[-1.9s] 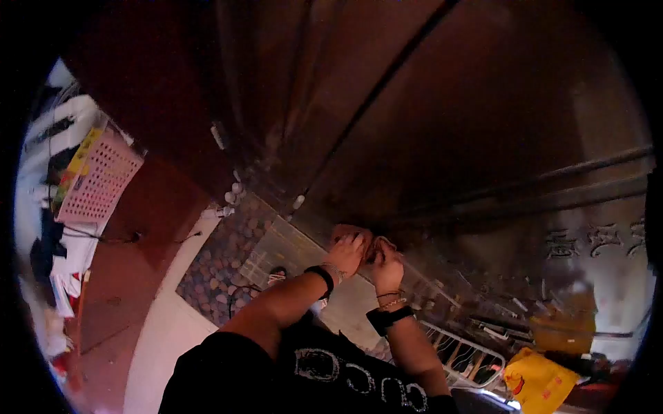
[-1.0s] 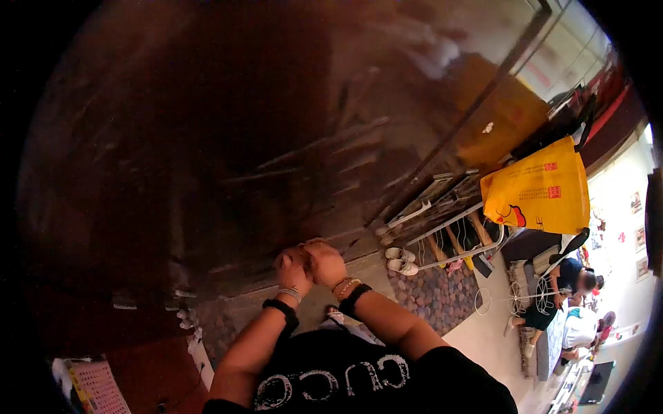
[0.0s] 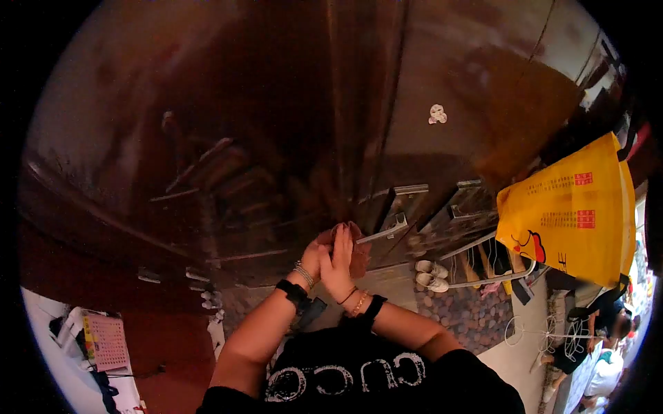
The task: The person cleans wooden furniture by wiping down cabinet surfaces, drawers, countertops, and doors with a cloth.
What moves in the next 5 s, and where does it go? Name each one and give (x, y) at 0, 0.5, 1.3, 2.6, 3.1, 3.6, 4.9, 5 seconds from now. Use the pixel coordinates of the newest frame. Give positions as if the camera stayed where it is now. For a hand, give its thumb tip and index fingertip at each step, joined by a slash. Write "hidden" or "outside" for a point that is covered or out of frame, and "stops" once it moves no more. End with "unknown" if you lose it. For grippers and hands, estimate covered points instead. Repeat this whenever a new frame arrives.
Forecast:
brown cleaning cloth: (348, 246) (350, 240) (371, 236) (345, 291) (333, 261) (236, 271) (179, 267) (171, 271)
left hand: (336, 245)/(342, 232) (332, 238)/(337, 225) (372, 244)/(373, 226) (340, 280)/(333, 272) (325, 275)/(322, 269) (243, 284)/(240, 283) (182, 270)/(184, 269) (168, 276)/(171, 273)
right hand: (322, 247)/(341, 225) (329, 249)/(341, 222) (376, 255)/(380, 233) (348, 282)/(352, 271) (340, 249)/(338, 245) (244, 263)/(241, 260) (166, 272)/(172, 273) (166, 274)/(170, 274)

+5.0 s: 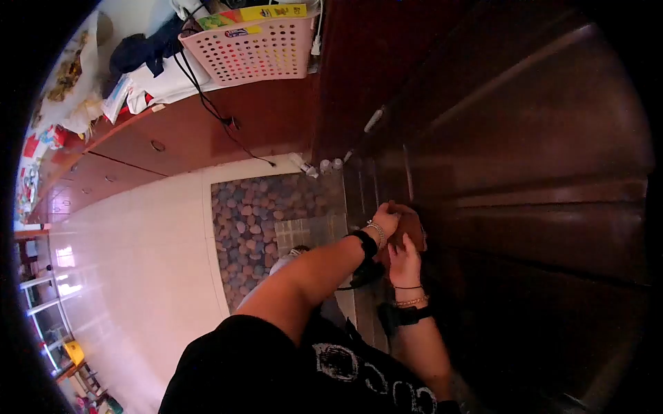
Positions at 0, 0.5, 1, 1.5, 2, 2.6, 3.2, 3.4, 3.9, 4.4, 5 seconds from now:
brown cleaning cloth: (406, 228) (404, 191) (396, 112) (375, 153) (388, 130) (381, 144) (382, 140) (379, 143) (405, 44) outside (375, 44)
left hand: (396, 212)/(396, 206) (393, 177)/(395, 177) (386, 100)/(388, 99) (369, 152)/(370, 149) (387, 114)/(380, 111) (382, 126)/(378, 125) (379, 123)/(377, 121) (377, 127)/(378, 124) (386, 25)/(389, 18) outside (353, 39)/(360, 29)
right hand: (407, 236)/(402, 228) (404, 188)/(402, 187) (396, 114)/(400, 114) (377, 142)/(384, 146) (394, 125)/(394, 129) (366, 151)/(379, 144) (384, 140)/(387, 142) (381, 142)/(386, 142) (437, 55)/(426, 49) outside (372, 62)/(390, 55)

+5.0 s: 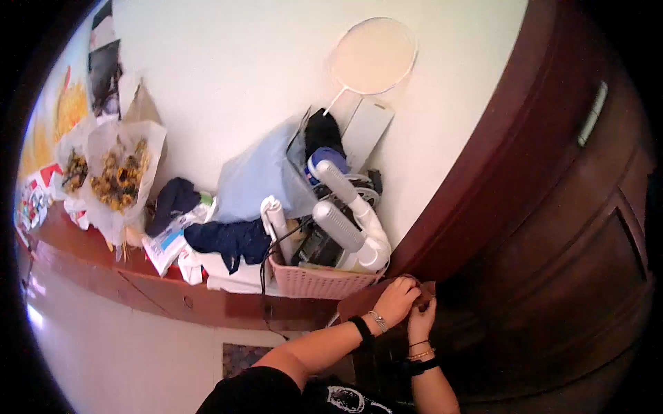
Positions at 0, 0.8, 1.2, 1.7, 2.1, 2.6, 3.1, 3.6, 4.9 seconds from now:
brown cleaning cloth: (420, 294) (316, 393) (251, 378) (199, 311) (219, 302) (189, 294) (146, 286) (126, 281) (217, 298)
left hand: (411, 298)/(417, 292) (298, 389)/(301, 383) (235, 365)/(239, 360) (187, 304)/(191, 303) (205, 291)/(212, 289) (170, 286)/(175, 281) (132, 279)/(138, 275) (112, 276)/(117, 271) (202, 288)/(208, 285)
right hand: (414, 302)/(424, 293) (332, 389)/(331, 373) (257, 388)/(256, 380) (216, 311)/(210, 312) (237, 288)/(232, 288) (201, 287)/(196, 286) (153, 285)/(153, 283) (133, 280)/(133, 281) (245, 296)/(244, 292)

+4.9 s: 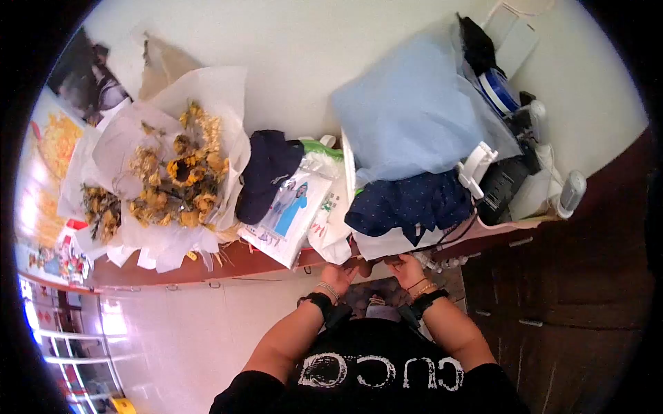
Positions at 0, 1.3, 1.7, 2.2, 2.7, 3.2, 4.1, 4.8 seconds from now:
brown cleaning cloth: (366, 265) (275, 278) (325, 275) (372, 263) (341, 268) (275, 278) (222, 287) (188, 289)
left hand: (343, 259)/(347, 252) (258, 280)/(255, 271) (299, 274)/(301, 269) (344, 266)/(340, 264) (313, 273)/(311, 268) (247, 280)/(246, 274) (200, 290)/(198, 287) (171, 283)/(169, 279)
right hand: (400, 253)/(395, 248) (294, 280)/(292, 278) (358, 258)/(355, 256) (410, 249)/(406, 246) (380, 259)/(374, 257) (307, 273)/(302, 271) (239, 287)/(238, 283) (203, 279)/(205, 272)

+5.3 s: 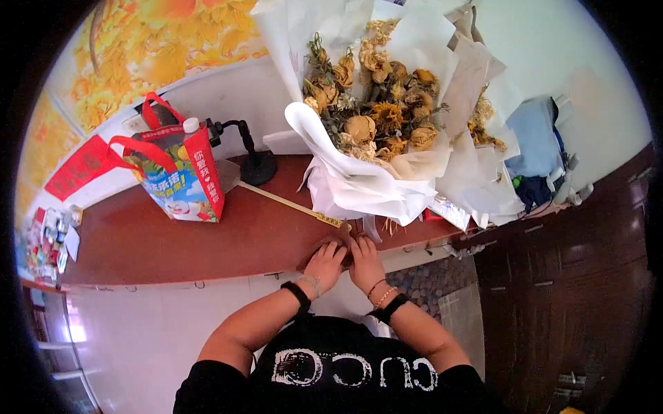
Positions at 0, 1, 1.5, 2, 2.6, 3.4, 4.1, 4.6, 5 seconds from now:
brown cleaning cloth: (340, 248) (291, 253) (293, 261) (280, 263) (271, 272) (254, 273) (325, 281) (345, 272) (318, 276)
left hand: (338, 266)/(343, 248) (290, 253)/(284, 232) (284, 274)/(288, 256) (274, 276)/(272, 258) (265, 279)/(268, 268) (248, 283)/(250, 272) (316, 289)/(318, 279) (334, 269)/(329, 260) (304, 274)/(303, 268)
right hand: (354, 261)/(352, 240) (301, 246)/(296, 226) (305, 267)/(298, 253) (296, 269)/(287, 256) (292, 273)/(282, 264) (276, 276)/(267, 269) (345, 288)/(346, 275) (351, 259)/(355, 258) (324, 272)/(323, 263)

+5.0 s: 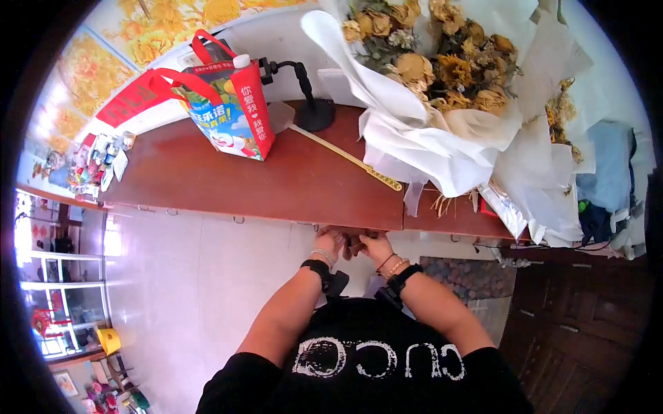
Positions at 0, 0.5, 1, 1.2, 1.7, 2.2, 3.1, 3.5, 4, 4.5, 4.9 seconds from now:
brown cleaning cloth: (352, 238) (284, 228) (301, 237) (344, 239) (334, 236) (270, 239) (334, 236) (273, 229) (207, 221) (175, 209) (182, 191)
left hand: (339, 232)/(339, 226) (255, 219)/(259, 215) (266, 220)/(274, 219) (318, 238)/(322, 232) (301, 231)/(302, 224) (239, 225)/(240, 222) (299, 225)/(300, 223) (239, 223)/(241, 218) (187, 212)/(189, 210) (161, 204)/(160, 201) (180, 206)/(179, 198)
right hand: (359, 236)/(361, 226) (293, 232)/(294, 219) (321, 235)/(323, 225) (368, 248)/(369, 241) (351, 235)/(354, 230) (298, 228)/(295, 218) (364, 234)/(362, 221) (296, 226)/(296, 218) (214, 218)/(217, 210) (197, 198)/(199, 192) (187, 200)/(184, 189)

